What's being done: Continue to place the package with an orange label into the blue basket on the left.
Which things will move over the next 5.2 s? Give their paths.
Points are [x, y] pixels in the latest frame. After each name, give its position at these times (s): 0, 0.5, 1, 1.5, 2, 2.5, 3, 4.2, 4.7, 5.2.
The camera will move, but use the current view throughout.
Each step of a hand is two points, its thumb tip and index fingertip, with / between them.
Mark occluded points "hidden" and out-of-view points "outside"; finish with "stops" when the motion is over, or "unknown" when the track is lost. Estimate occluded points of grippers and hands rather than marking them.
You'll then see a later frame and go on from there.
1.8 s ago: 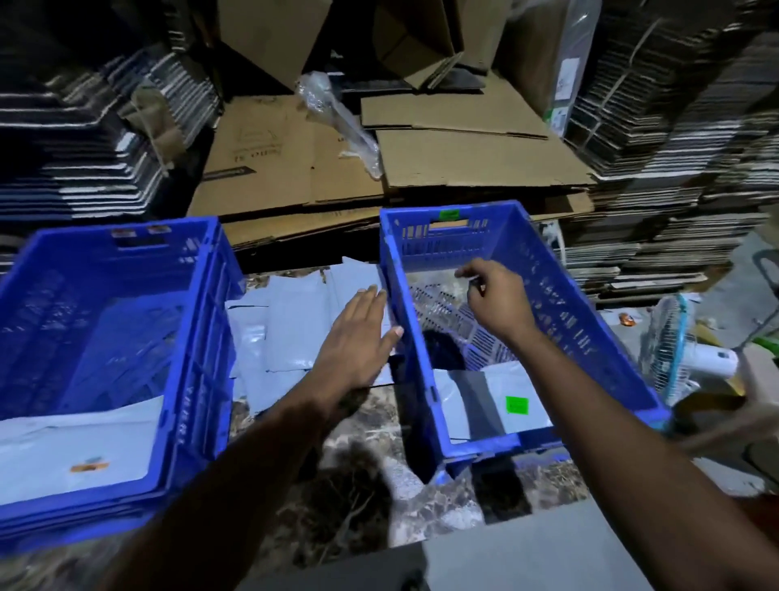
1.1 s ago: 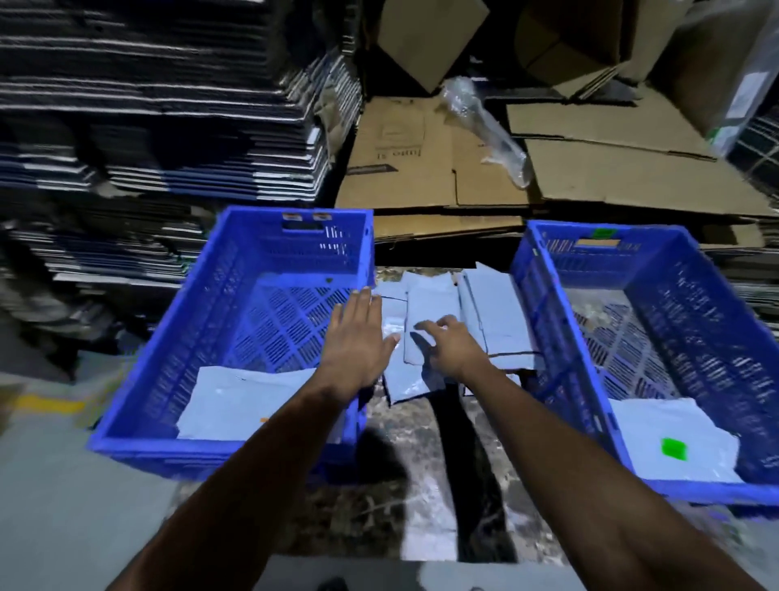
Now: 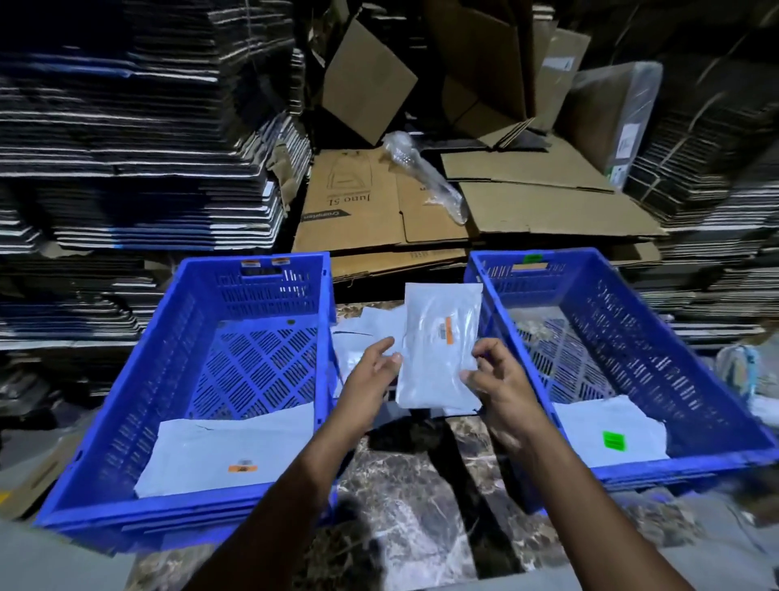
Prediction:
white package with orange label: [438, 347] [473, 349] [300, 338] [225, 457] [218, 458] [218, 458] [218, 458] [218, 458] [218, 458] hidden
white package with orange label: [452, 332] [452, 332] [452, 332] [452, 332] [452, 332] [452, 325] [444, 329] [360, 357] [213, 423] [210, 453]
left hand: [403, 357]/[397, 338] [439, 379]/[411, 320] [246, 365]/[279, 330] [201, 436]/[245, 432] [343, 364]/[332, 333] [360, 372]/[340, 335] [359, 373]/[340, 338] [326, 378]/[338, 331] [187, 404]/[232, 391] [305, 365]/[307, 331]
right hand: [458, 376]/[471, 361] [483, 385]/[481, 352] [351, 413]/[349, 371] [298, 430]/[317, 384] [413, 367]/[420, 346] [442, 362]/[441, 353] [459, 357]/[455, 357] [422, 372]/[415, 363] [312, 423]/[320, 388] [399, 367]/[403, 347]

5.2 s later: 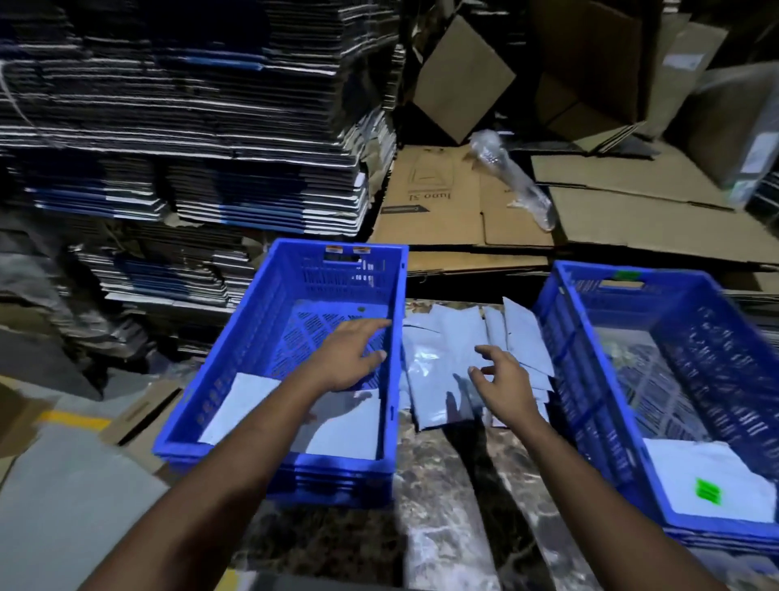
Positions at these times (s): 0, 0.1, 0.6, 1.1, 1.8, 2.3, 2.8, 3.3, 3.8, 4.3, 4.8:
white package with orange label: [527, 335] [527, 335] [529, 326] [498, 314] [499, 380] [366, 342] [305, 423] [309, 417] stops
white package with orange label and black strip: hidden hidden hidden hidden hidden [501, 347] [501, 347] [501, 347] [510, 339] [504, 374] [525, 382]
left hand: [382, 352]/[386, 320] [411, 355]/[406, 319] [434, 367]/[415, 326] [438, 358]/[428, 327] [471, 379]/[459, 327] [329, 351]/[355, 311] [287, 396]/[330, 390] [423, 376]/[413, 336] [429, 384]/[406, 332] [464, 369]/[439, 325] [495, 390]/[499, 346]
right hand: [472, 369]/[476, 349] [492, 365]/[496, 347] [510, 354]/[515, 363] [520, 350]/[531, 346] [507, 406]/[514, 360] [427, 392]/[448, 349] [387, 420]/[397, 384] [469, 388]/[473, 366] [490, 385]/[488, 361] [548, 334]/[544, 314] [532, 411]/[540, 362]

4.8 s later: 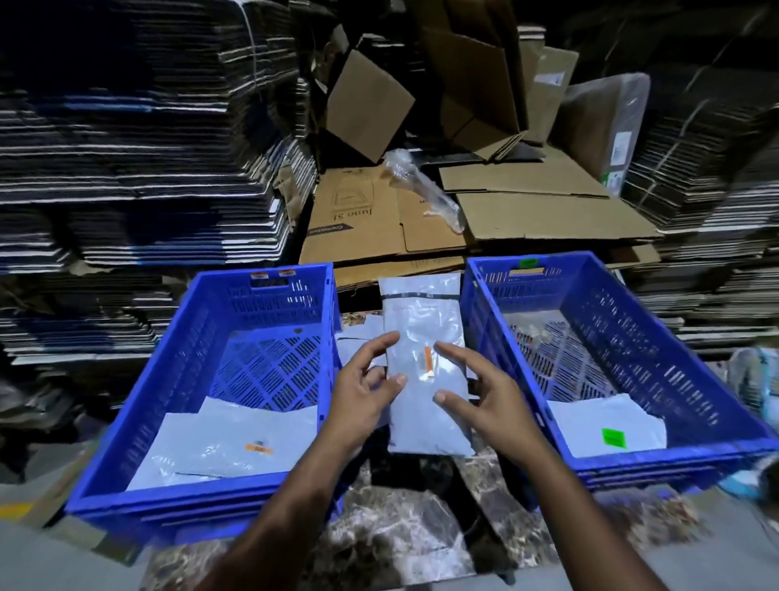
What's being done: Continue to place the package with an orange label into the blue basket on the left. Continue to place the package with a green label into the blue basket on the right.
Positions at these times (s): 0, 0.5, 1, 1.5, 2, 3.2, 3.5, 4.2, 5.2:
white package with orange label and black strip: [425, 366] [385, 349] [244, 329] [281, 397] [262, 400] stops
white package with green label: hidden hidden [434, 348] [434, 348] [434, 348] [427, 349] [453, 345] [606, 396] [612, 435]
left hand: [405, 378]/[402, 338] [362, 383]/[362, 327] [213, 341]/[246, 305] [247, 392]/[283, 376] [350, 376]/[335, 346] [405, 367]/[402, 350] [430, 364]/[426, 340] [544, 390]/[522, 351] [360, 365]/[334, 333]
right hand: [436, 391]/[436, 346] [409, 386]/[417, 333] [308, 436]/[315, 395] [310, 439]/[315, 399] [423, 396]/[415, 380] [452, 410]/[474, 414] [456, 388]/[451, 361] [634, 389]/[618, 392] [433, 375]/[425, 369]

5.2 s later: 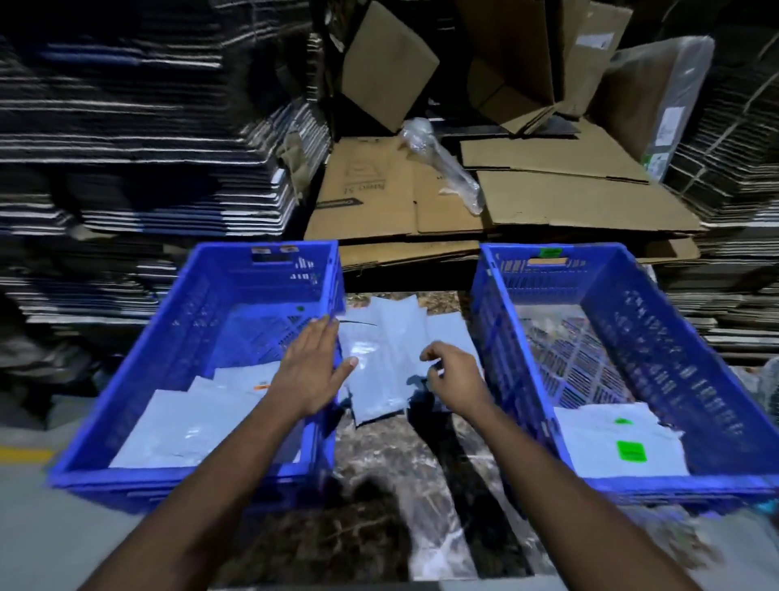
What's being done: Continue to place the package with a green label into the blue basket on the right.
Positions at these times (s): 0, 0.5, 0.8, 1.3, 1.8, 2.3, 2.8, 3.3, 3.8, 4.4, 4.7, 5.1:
white package with green label: [375, 372] [369, 374] [395, 360] [399, 343] [404, 365] [417, 358] [640, 342] [611, 446] [630, 447] stops
left hand: [355, 356]/[332, 319] [345, 366]/[327, 328] [343, 360]/[334, 339] [392, 354]/[383, 324] [369, 356]/[380, 336] [407, 385]/[387, 319] [538, 381]/[526, 338] [558, 392]/[542, 349] [390, 344]/[370, 310] [355, 362]/[329, 324] stops
right hand: [435, 371]/[426, 363] [385, 406]/[381, 387] [413, 394]/[410, 367] [429, 377]/[439, 341] [434, 360]/[420, 350] [435, 378]/[434, 353] [698, 351]/[672, 346] [637, 418]/[618, 425] [509, 350]/[494, 341] [378, 381]/[377, 369] [382, 370]/[389, 365] [347, 389]/[361, 381]

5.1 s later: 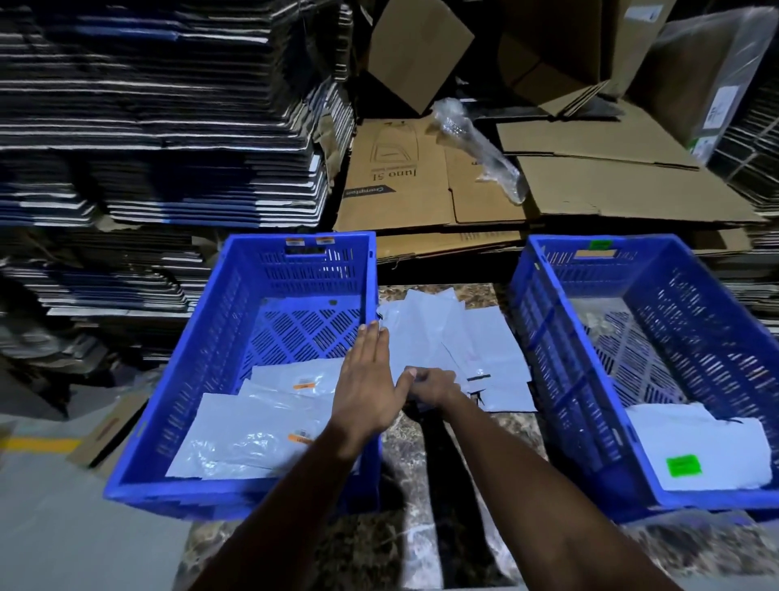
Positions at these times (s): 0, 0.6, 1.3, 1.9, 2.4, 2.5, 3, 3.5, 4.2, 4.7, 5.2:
white package with green label and black strip: [428, 329] [437, 346] [505, 373] [504, 360] [538, 366] [587, 350] [731, 411] [704, 445] stops
white package with green label and black strip: hidden hidden hidden hidden hidden hidden [410, 348] [410, 348] [410, 348] [413, 338] [464, 376]
left hand: [410, 364]/[381, 324] [410, 362]/[381, 323] [488, 370]/[482, 336] [460, 376]/[487, 359] [511, 395]/[510, 339] [531, 383]/[513, 319] [632, 395]/[609, 349] [587, 390]/[569, 345] [415, 370]/[385, 329] [411, 366]/[387, 324] [418, 371]/[396, 333]
right hand: [395, 390]/[404, 380] [441, 381]/[455, 374] [549, 372]/[541, 343] [551, 387]/[545, 398] [574, 382]/[572, 355] [623, 361]/[618, 340] [758, 391]/[728, 390] [716, 362]/[682, 350] [451, 388]/[444, 386] [406, 383]/[408, 364] [483, 394]/[478, 382]

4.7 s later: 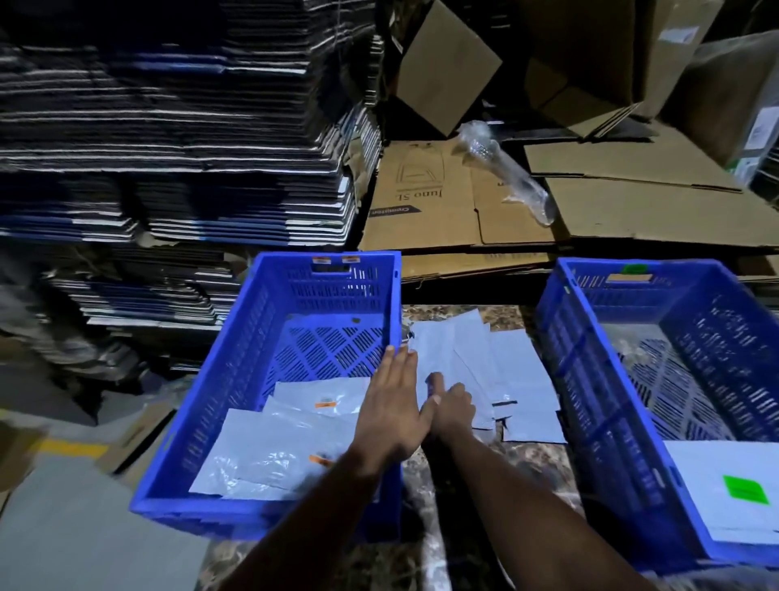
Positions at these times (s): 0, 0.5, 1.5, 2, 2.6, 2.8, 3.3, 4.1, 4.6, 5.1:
white package with green label and black strip: [436, 359] [490, 403] [559, 427] [619, 386] [761, 481] [730, 480] [754, 474] stops
white package with green label: hidden [442, 370] [442, 370] [442, 370] [442, 370] [442, 370] [448, 376] [458, 387] [477, 380] [515, 414]
left hand: [435, 391]/[411, 346] [443, 396]/[420, 356] [532, 422]/[528, 377] [583, 413]/[557, 346] [687, 452]/[655, 388] [686, 450]/[657, 391] [493, 373]/[472, 331] [430, 381]/[406, 341] [427, 360]/[440, 350] [499, 415]/[491, 362]
right hand: [428, 406]/[431, 387] [510, 423]/[504, 409] [588, 406]/[581, 408] [651, 402]/[648, 369] outside/[769, 454] [745, 456]/[725, 454] [627, 354]/[602, 343] [475, 401]/[479, 398] [546, 387]/[538, 373] [577, 385]/[587, 343]

